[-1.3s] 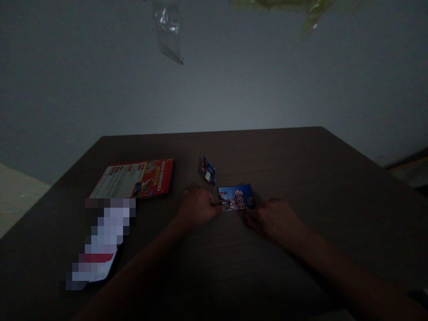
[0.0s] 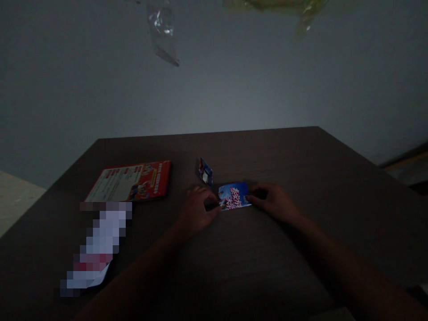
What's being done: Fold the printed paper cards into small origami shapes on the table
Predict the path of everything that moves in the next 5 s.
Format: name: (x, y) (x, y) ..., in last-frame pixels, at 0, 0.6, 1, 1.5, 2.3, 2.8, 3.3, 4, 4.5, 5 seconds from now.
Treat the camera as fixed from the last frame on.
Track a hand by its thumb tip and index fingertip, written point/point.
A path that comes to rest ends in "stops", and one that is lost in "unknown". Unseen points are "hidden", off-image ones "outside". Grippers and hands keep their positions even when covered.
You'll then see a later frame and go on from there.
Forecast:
colorful printed paper card: (234, 196) (233, 194) (235, 201) (234, 202) (235, 194) (238, 191) (240, 188) stops
left hand: (220, 207)/(217, 203) (222, 211)/(225, 210) (223, 210)/(224, 207) (222, 204)/(222, 206) (217, 199)/(220, 201) (226, 211)/(229, 203) (239, 218)/(239, 199) (241, 218)/(236, 198) (241, 216)/(230, 200) (241, 216)/(230, 201)
right hand: (250, 197)/(249, 195) (247, 202)/(238, 194) (244, 213)/(237, 212) (238, 225)/(234, 216) (239, 203)/(242, 210) (240, 197)/(241, 202) (242, 193)/(244, 198) (243, 192)/(249, 200) stops

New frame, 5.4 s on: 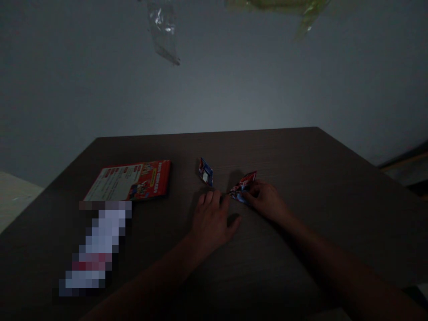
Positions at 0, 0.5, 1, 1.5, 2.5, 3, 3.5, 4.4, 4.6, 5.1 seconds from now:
colorful printed paper card: (241, 187) (242, 187) (242, 187) (242, 188) (244, 189) (245, 192) (246, 205) (239, 206) (238, 207) (237, 209)
left hand: (240, 217)/(232, 200) (240, 216)/(233, 199) (240, 217)/(237, 199) (240, 217)/(241, 204) (239, 216)/(238, 200) (238, 216)/(238, 201) (238, 216)/(239, 204) (230, 211)/(238, 200) (229, 210)/(239, 202) (230, 214)/(238, 207)
right hand: (244, 192)/(250, 201) (244, 192)/(249, 201) (244, 192)/(250, 201) (244, 193)/(250, 201) (249, 204)/(258, 203) (260, 211)/(263, 203) (250, 191)/(248, 181) (251, 198)/(247, 197) (249, 200)/(244, 199) (247, 212)/(241, 208)

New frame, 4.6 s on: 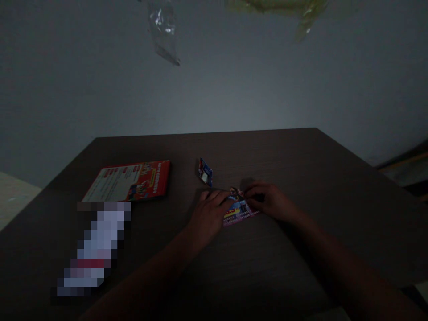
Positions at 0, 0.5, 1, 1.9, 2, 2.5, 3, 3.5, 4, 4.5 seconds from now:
left hand: (229, 210)/(238, 202) (229, 214)/(238, 207) (236, 228)/(239, 207) (235, 227)/(239, 207) (235, 227)/(239, 207) (236, 224)/(240, 208) (236, 226)/(239, 208) (235, 228)/(239, 207) (236, 224)/(239, 206) (230, 212)/(235, 200)
right hand: (248, 201)/(244, 200) (246, 213)/(240, 208) (248, 224)/(240, 209) (249, 224)/(239, 208) (249, 223)/(239, 208) (249, 223)/(243, 213) (248, 221)/(242, 212) (249, 225)/(241, 208) (247, 216)/(239, 202) (242, 203)/(239, 195)

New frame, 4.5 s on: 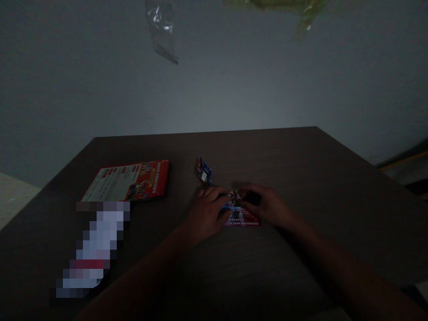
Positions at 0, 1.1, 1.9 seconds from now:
colorful printed paper card: (237, 211) (233, 227) (227, 223)
left hand: (230, 212)/(235, 200) (233, 201)/(225, 212) (221, 183)/(220, 196)
right hand: (242, 203)/(239, 195) (237, 208)/(238, 213) (245, 200)/(251, 211)

